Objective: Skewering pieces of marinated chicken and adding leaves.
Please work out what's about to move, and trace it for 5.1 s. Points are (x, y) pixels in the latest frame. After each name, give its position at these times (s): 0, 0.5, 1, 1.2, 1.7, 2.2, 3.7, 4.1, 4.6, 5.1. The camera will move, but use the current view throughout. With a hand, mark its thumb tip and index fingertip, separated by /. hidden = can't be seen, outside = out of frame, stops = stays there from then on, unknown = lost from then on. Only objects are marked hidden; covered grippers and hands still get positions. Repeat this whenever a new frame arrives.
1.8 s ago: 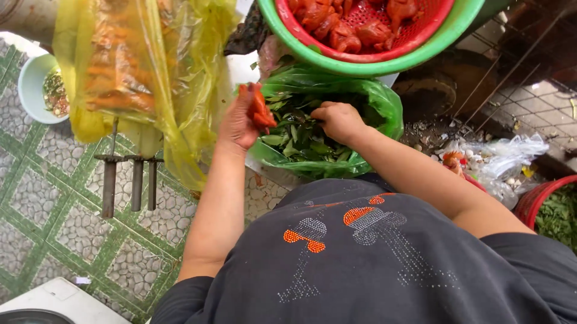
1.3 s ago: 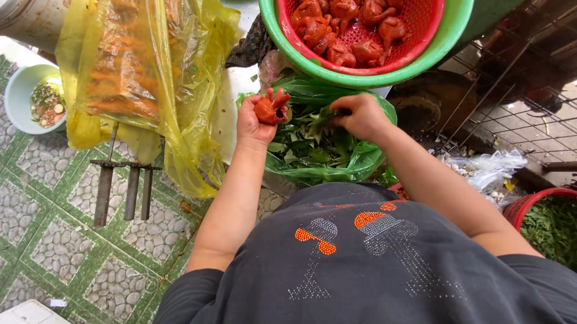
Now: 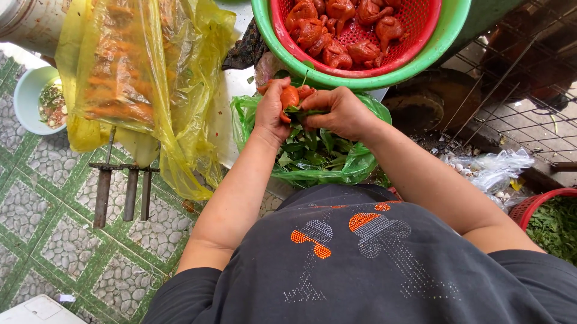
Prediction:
small red marinated bird: (288, 97) (300, 96) (296, 96) (302, 95) (303, 91) (318, 95) (322, 84) outside (304, 25) (304, 25)
small red marinated bird: (364, 52) (364, 52) (364, 52) (364, 52) (364, 52) (364, 52) (364, 52) (369, 55) (363, 37) (332, 65)
bunch of green leaves: (302, 112) (304, 120) (307, 126) (303, 129) (308, 122) (318, 117) hidden (301, 23) (299, 27) (299, 27)
thin green leaf stem: (305, 78) (308, 70) (311, 85) (315, 67) (407, 89) hidden hidden hidden hidden hidden
left hand: (286, 79)/(295, 80) (295, 78)/(298, 79) (301, 117)/(302, 89) (303, 115)/(301, 87) (302, 103)/(295, 85) (317, 113)/(311, 92) (331, 109)/(339, 100) (290, 12)/outside (329, 50)/(331, 53) (325, 44)/(331, 42)
right hand: (305, 123)/(299, 113) (298, 101)/(313, 92) (322, 117)/(315, 104) (324, 80)/(329, 77) (419, 105)/(419, 93) (326, 128)/(320, 118) (336, 91)/(342, 86) (366, 49)/(363, 29) (361, 45)/(369, 28) (355, 84)/(358, 63)

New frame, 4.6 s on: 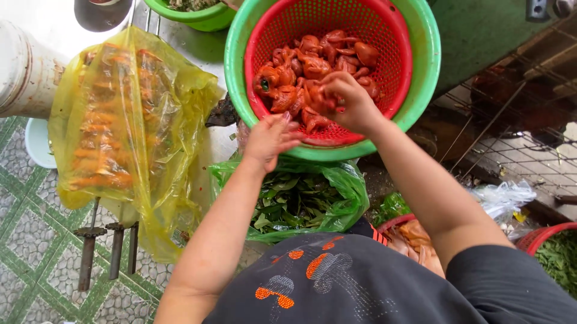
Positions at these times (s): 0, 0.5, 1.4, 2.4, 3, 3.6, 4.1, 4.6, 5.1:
small red marinated bird: (322, 99) (283, 142) (240, 174) (242, 173) (250, 173) (255, 172) (251, 167) (259, 169) (263, 170)
bunch of green leaves: hidden hidden (277, 182) (286, 182) (290, 177) (295, 164) (273, 180) (270, 183) (279, 184)
left hand: (286, 116)/(291, 116) (274, 123)/(282, 117) (232, 168)/(229, 155) (229, 165)/(233, 157) (242, 163)/(245, 156) (244, 161)/(250, 156) (247, 161)/(245, 155) (243, 153)/(251, 152) (250, 153)/(262, 157)
right hand: (318, 112)/(324, 97) (301, 167)/(302, 150) (285, 186)/(275, 180) (298, 186)/(285, 173) (291, 186)/(290, 178) (295, 181)/(290, 169) (272, 190)/(269, 182) (274, 197)/(268, 181) (279, 197)/(274, 187)

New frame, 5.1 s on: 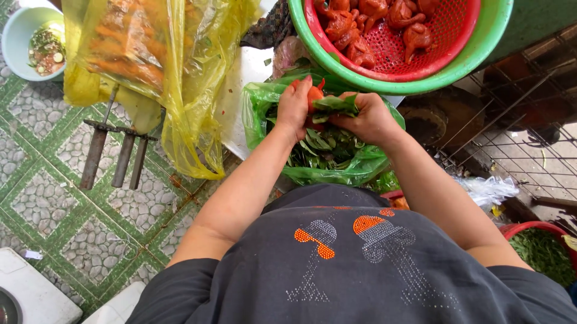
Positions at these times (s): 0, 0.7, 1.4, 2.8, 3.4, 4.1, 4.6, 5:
small red marinated bird: (312, 97) (312, 91) (323, 90) (316, 99) (321, 96) (300, 98) (325, 100) (336, 90)
bunch of green leaves: (334, 106) (337, 100) (333, 104) (331, 122) (338, 102) (307, 111) hidden hidden
left hand: (306, 73)/(314, 83) (313, 75)/(310, 76) (319, 71)/(314, 76) (316, 81)/(315, 84) (322, 80)/(319, 81) (303, 107)/(305, 82) (324, 113)/(328, 97) (333, 108)/(342, 79)
right hand: (331, 120)/(328, 109) (334, 114)/(332, 102) (328, 110)/(339, 90) (330, 128)/(323, 119) (322, 115)/(335, 105) (336, 134)/(347, 124) (329, 121)/(336, 98) (343, 102)/(346, 92)

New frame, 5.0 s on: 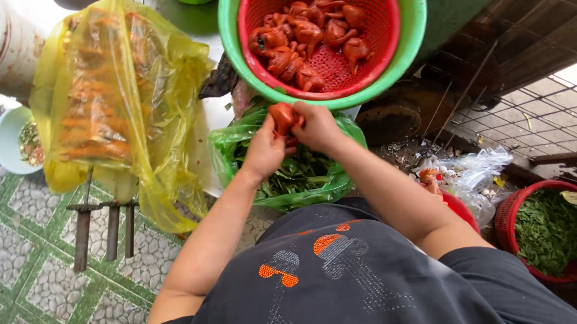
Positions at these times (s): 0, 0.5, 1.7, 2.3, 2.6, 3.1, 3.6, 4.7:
small red marinated bird: (283, 118) (283, 51) (303, 76) stops
small red marinated bird: (355, 50) (354, 47) (259, 138) (258, 151) (252, 148) (253, 147) (250, 139) (262, 136)
bunch of green leaves: hidden hidden hidden (284, 129) (283, 132) (275, 156) (264, 141) (262, 133)
left hand: (285, 135)/(286, 106) (273, 57)/(274, 41) (249, 112)/(248, 114) (252, 140)/(253, 135) (239, 143)/(241, 139) (238, 139)/(234, 135) (234, 120)/(233, 127) (244, 123)/(251, 126)
right hand: (295, 126)/(294, 116) (351, 60)/(353, 40) (297, 163)/(289, 134) (285, 143)/(273, 117) (288, 137)/(280, 126) (279, 162)/(269, 155) (261, 151)/(262, 139) (261, 149)/(264, 135)

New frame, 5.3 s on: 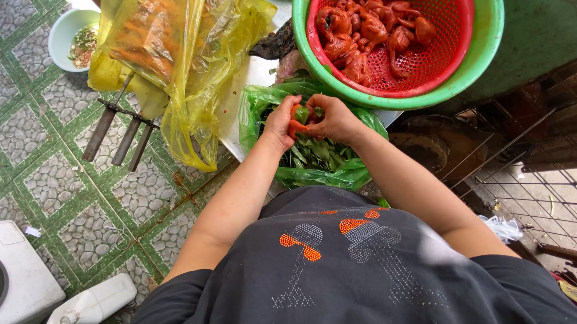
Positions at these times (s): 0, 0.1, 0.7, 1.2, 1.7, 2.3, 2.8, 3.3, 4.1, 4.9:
small red marinated bird: (297, 121) (300, 124) (296, 119) (296, 121) (298, 108) (353, 34) (336, 50) stops
small red marinated bird: (399, 40) (399, 40) (399, 40) (399, 40) (399, 40) (399, 40) (393, 56) (373, 64) (311, 84) (278, 122)
left hand: (298, 95)/(304, 103) (298, 98)/(306, 103) (294, 102)/(293, 104) (298, 103)/(297, 104) (307, 85)/(297, 85) (361, 44)/(355, 19) (320, 67)/(311, 53) (319, 85)/(311, 70) (295, 55)/(324, 70) (282, 108)/(276, 104)
right hand: (298, 129)/(308, 115) (301, 131)/(311, 116) (305, 131)/(298, 109) (310, 132)/(306, 100) (332, 128)/(335, 125) (377, 81)/(381, 74) (396, 22)/(400, 17) (368, 84)/(369, 78) (326, 78)/(323, 85) (321, 129)/(318, 122)

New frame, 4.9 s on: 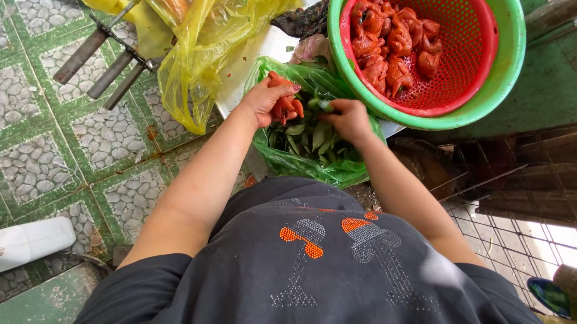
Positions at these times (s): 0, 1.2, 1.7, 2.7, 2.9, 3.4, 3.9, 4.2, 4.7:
small red marinated bird: (285, 101) (312, 93) (315, 94) (317, 89) (318, 93) (327, 85) (316, 90) (327, 95) (377, 33)
left hand: (295, 87)/(288, 82) (305, 75)/(299, 78) (317, 76)/(313, 80) (314, 74)/(320, 81) (319, 72)/(325, 82) (323, 67)/(322, 70) (314, 70)/(322, 78) (322, 79)/(319, 85) (393, 32)/(377, 15)
right hand: (325, 122)/(323, 114) (325, 111)/(318, 97) (321, 122)/(329, 102) (316, 128)/(321, 102) (321, 116)/(322, 105) (326, 99)/(335, 85) (325, 106)/(330, 90) (322, 99)/(335, 90) (428, 64)/(425, 64)

